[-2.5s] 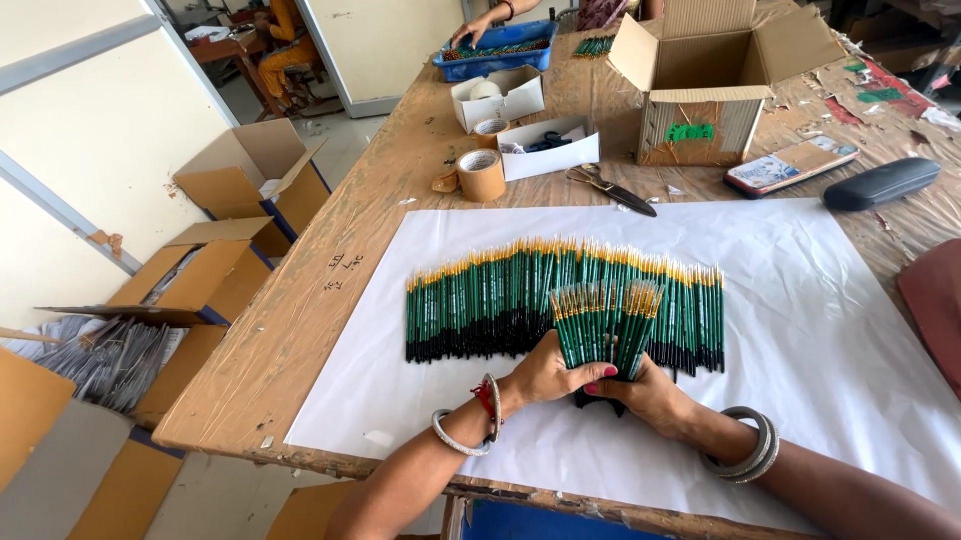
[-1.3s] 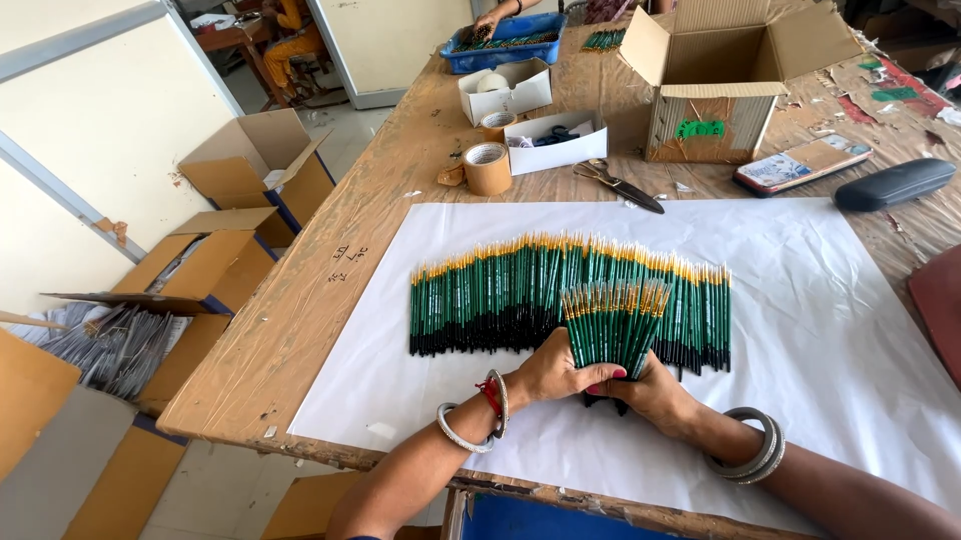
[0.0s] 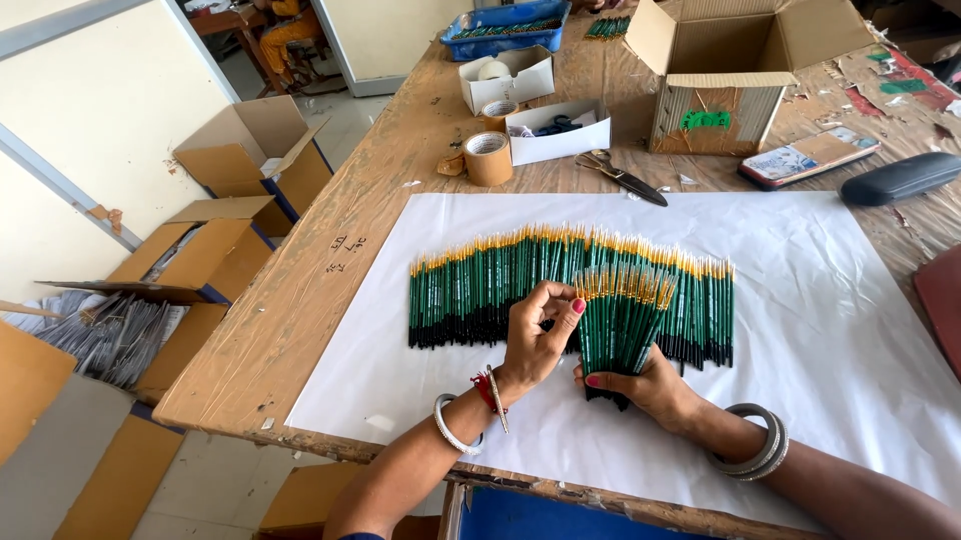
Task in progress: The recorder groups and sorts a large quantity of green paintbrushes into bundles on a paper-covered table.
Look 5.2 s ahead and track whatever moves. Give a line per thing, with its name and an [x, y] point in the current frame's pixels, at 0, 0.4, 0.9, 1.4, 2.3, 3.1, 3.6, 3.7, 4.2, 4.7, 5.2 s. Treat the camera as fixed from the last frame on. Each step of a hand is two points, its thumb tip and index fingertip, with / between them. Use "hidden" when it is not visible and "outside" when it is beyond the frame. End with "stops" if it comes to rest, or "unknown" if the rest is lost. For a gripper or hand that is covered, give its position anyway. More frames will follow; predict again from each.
single green paintbrush: [583, 322] [581, 323] [528, 248] [481, 183] stops
left hand: [581, 303]/[577, 303] [579, 305]/[577, 305] [519, 245]/[525, 245] [558, 227]/[594, 228] [615, 346]/[626, 329] [610, 346]/[625, 334] [619, 356]/[623, 342] [618, 355]/[622, 341] [616, 354]/[621, 341] stops

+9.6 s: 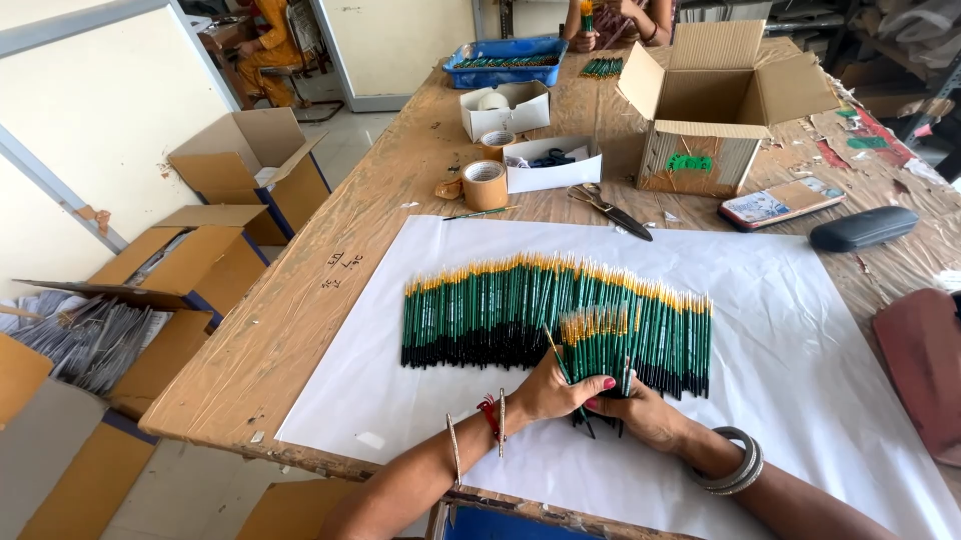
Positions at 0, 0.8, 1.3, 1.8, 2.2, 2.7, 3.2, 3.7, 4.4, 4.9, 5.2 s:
left hand: [612, 382]/[618, 373] [615, 393]/[626, 372] [608, 381]/[619, 364] [609, 383]/[620, 366] [608, 383]/[616, 360] [574, 333]/[577, 324] [593, 344]/[595, 337] [583, 339]/[587, 340] [595, 348]/[599, 345] stops
right hand: [592, 402]/[582, 388] [591, 407]/[582, 394] [609, 420]/[587, 372] [590, 419]/[583, 375] [578, 407]/[570, 390] [580, 390]/[566, 380] stops

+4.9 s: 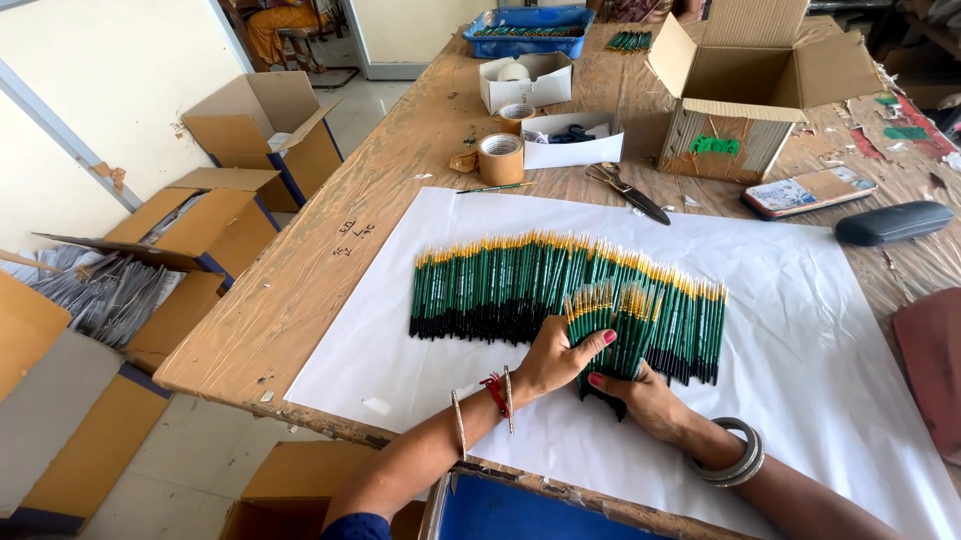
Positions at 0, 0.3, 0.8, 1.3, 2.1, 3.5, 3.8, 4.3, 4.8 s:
left hand: [613, 336]/[616, 335] [617, 341]/[618, 337] [612, 339]/[619, 335] [620, 344]/[622, 337] [618, 345]/[625, 339] [618, 352]/[627, 343] [612, 353]/[628, 344] [625, 366]/[634, 350] [596, 312]/[600, 295]

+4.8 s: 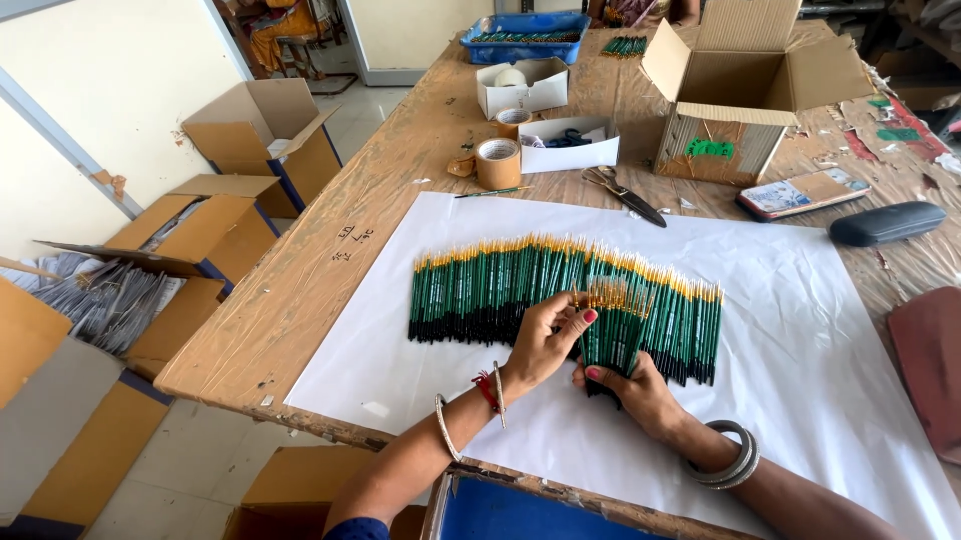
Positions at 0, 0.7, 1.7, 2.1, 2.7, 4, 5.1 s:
large bundle of green paintbrushes: [613, 337] [617, 332] [613, 337] [611, 336] [611, 340] [618, 348] [628, 309]
small bunch of green paintbrushes: hidden [577, 328] [559, 314] [556, 314] [556, 317] [563, 334] [497, 369]
left hand: [592, 314]/[596, 296] [591, 314]/[588, 306] [595, 317]/[587, 317] [585, 309]/[586, 321] [590, 315]/[587, 321] [587, 312]/[585, 328] [505, 381]/[486, 379]
right hand: [587, 371]/[578, 372] [590, 369]/[578, 365] [593, 369]/[578, 358] [591, 369]/[578, 360] [588, 371]/[577, 363] [590, 374]/[573, 356] [608, 336]/[594, 347]

